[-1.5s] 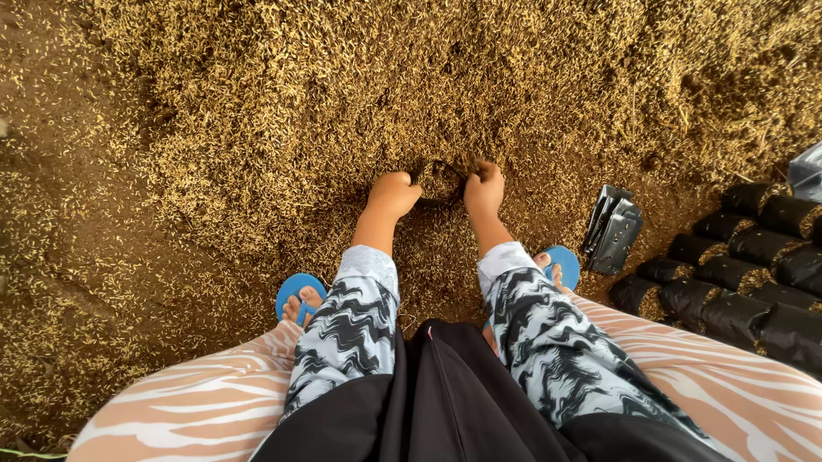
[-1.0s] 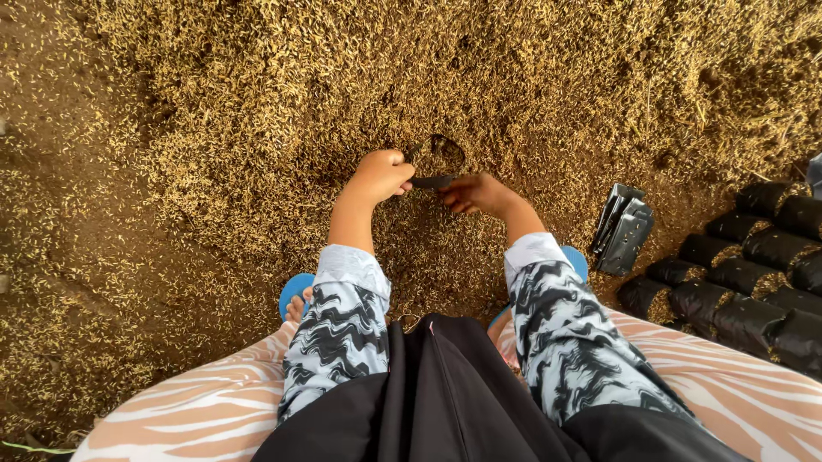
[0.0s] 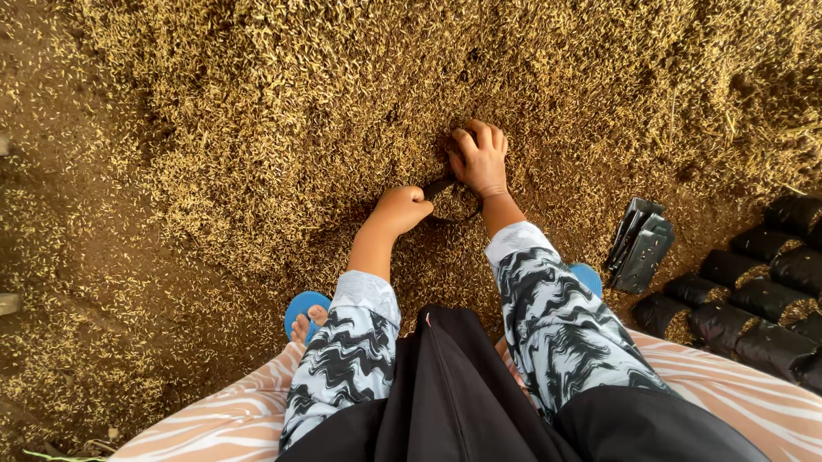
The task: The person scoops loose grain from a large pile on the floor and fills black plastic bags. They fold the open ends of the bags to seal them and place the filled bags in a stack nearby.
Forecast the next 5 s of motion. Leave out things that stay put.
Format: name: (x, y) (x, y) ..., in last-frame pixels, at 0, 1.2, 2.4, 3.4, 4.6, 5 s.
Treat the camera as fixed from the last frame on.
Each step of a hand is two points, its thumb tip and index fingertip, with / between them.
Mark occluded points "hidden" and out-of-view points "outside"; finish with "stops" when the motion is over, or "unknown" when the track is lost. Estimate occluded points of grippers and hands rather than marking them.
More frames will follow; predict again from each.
black plastic bag filled with grain: (452, 200) (440, 217) (452, 197) (433, 218) (443, 199) (451, 198)
left hand: (428, 208)/(416, 215) (433, 182)/(429, 186) (435, 200)/(422, 205) (421, 206)/(415, 205) (435, 180)/(422, 184) (433, 189)/(423, 198)
right hand: (451, 150)/(456, 130) (431, 243)/(442, 197) (485, 189)/(479, 176) (439, 236)/(434, 201) (451, 207)/(469, 178) (484, 178)/(499, 147)

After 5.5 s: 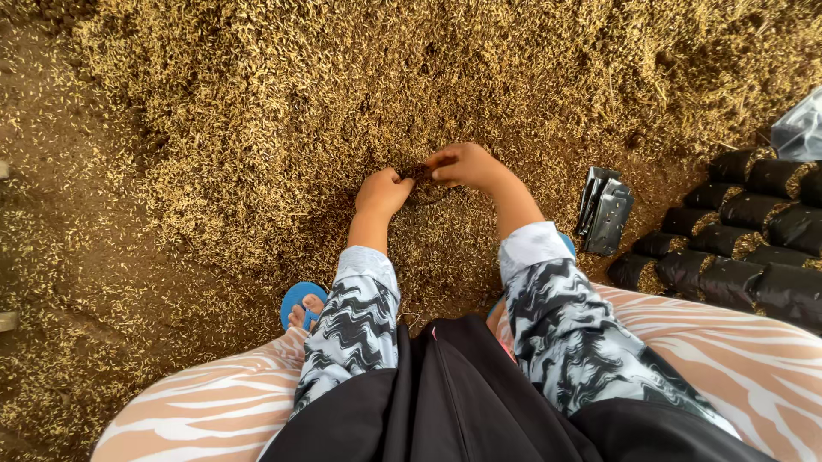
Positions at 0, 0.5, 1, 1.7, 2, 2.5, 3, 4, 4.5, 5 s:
black plastic bag filled with grain: (423, 182) (418, 178) (438, 166) (682, 82) (669, 138) (665, 139) (665, 146) (705, 159) stops
black plastic bag: hidden hidden hidden hidden hidden (615, 135) (615, 135) (605, 151) (486, 119) (412, 164)
left hand: (410, 183)/(402, 191) (405, 182)/(400, 183) (427, 160)/(421, 169) (616, 141)/(604, 141) (594, 144)/(586, 144) (566, 141)/(560, 143) (564, 150)/(558, 152) (565, 146)/(561, 139) (473, 123)/(475, 122) (390, 139)/(401, 149)
right hand: (438, 175)/(430, 165) (433, 176)/(426, 157) (441, 189)/(439, 144) (686, 104)/(708, 43) (666, 153)/(690, 113) (659, 142)/(701, 112) (643, 153)/(692, 124) (614, 131)/(611, 132) (471, 106)/(474, 96) (417, 149)/(410, 130)

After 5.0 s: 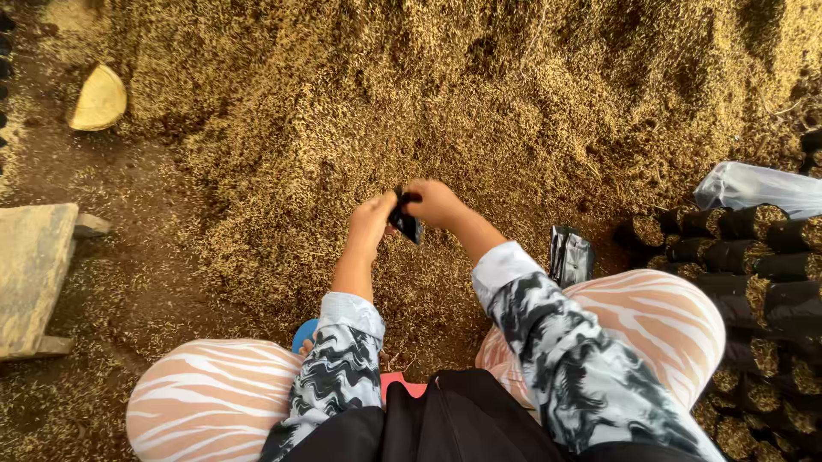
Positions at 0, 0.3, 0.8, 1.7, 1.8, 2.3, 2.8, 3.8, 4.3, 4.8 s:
black plastic bag: (405, 217) (402, 240) (409, 228) (399, 219) (399, 213) (407, 203) (406, 216) (411, 208) (416, 207) (407, 229)
left hand: (390, 199)/(397, 208) (388, 226)/(391, 232) (392, 220)/(390, 222) (384, 214)/(379, 210) (382, 211)/(376, 209) (376, 200)/(378, 203) (383, 215)/(385, 214) (390, 210)/(387, 207) (388, 216)/(394, 209) (388, 208)/(385, 211)
right hand: (408, 209)/(404, 198) (407, 238)/(404, 227) (421, 219)/(424, 211) (411, 208)/(422, 198) (411, 208)/(430, 202) (429, 202)/(426, 199) (426, 216)/(435, 206) (410, 200)/(405, 203) (420, 195)/(411, 200) (398, 253)/(399, 245)

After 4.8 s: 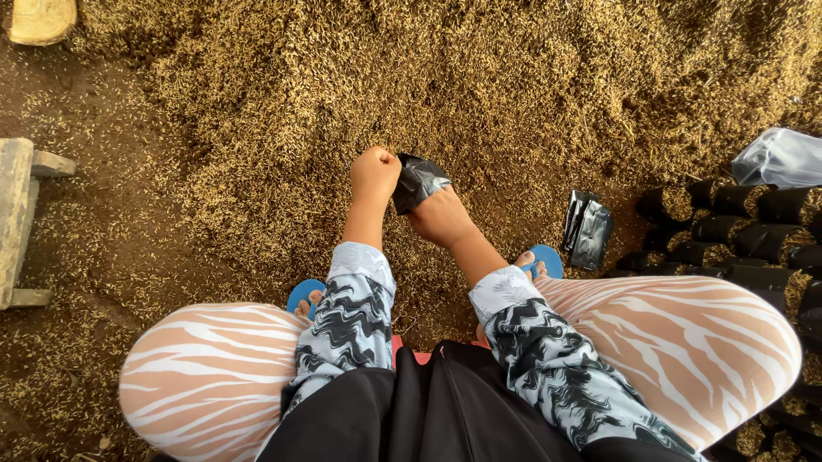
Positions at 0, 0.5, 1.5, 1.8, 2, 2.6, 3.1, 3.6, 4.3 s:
black plastic bag: (417, 182) (427, 177) (397, 148) (390, 140) (382, 136) (401, 163) (419, 182) stops
left hand: (396, 157)/(392, 160) (400, 164)/(399, 149) (382, 139)/(378, 141) (376, 131)/(373, 133) (368, 126)/(365, 130) (387, 151)/(386, 152) (409, 173)/(405, 175) stops
right hand: (406, 210)/(407, 200) (457, 152)/(434, 154) (395, 196)/(397, 181) (381, 198)/(374, 187) (412, 177)/(410, 167) (420, 201)/(415, 191) (435, 183)/(429, 165) (425, 141)/(425, 142) (441, 178)/(437, 168)

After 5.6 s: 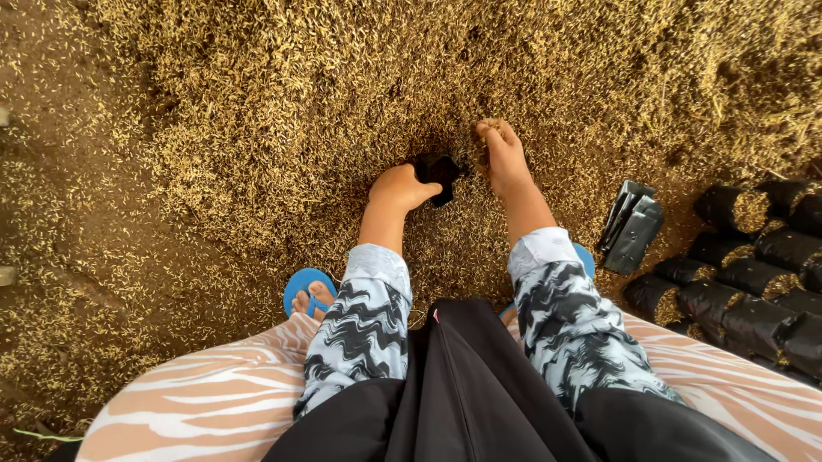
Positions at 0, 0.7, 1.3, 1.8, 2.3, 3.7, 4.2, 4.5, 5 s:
left hand: (437, 192)/(414, 183) (425, 166)/(422, 175) (416, 171)/(415, 178) (414, 164)/(410, 175) (418, 172)/(411, 184) (421, 173)/(407, 182) (423, 179)/(415, 183) (419, 178)/(416, 173) (423, 172)/(423, 176)
right hand: (480, 128)/(478, 131) (438, 153)/(444, 159) (428, 183)/(439, 166) (458, 161)/(457, 156) (482, 130)/(492, 127) (451, 159)/(457, 133) (473, 135)/(471, 131) (446, 151)/(439, 145) (454, 196)/(431, 170)

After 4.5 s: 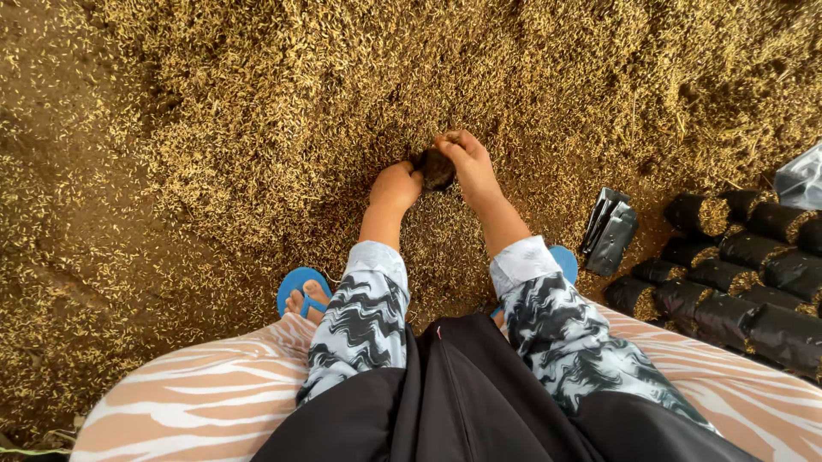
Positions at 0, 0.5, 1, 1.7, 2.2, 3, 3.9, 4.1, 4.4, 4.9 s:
left hand: (419, 173)/(415, 169) (423, 168)/(421, 173) (429, 162)/(417, 159) (422, 184)/(411, 168) (433, 146)/(431, 150) (414, 176)/(403, 173) (416, 176)/(405, 180) (414, 176)/(404, 179) (423, 176)/(405, 174) (431, 179)/(411, 181)
right hand: (445, 147)/(439, 141) (451, 192)/(430, 167) (453, 171)/(447, 162) (453, 171)/(458, 154) (435, 201)/(436, 163) (446, 160)/(455, 162) (456, 101)/(469, 63) (450, 138)/(462, 110) (460, 152)/(461, 135) (444, 141)/(438, 132)

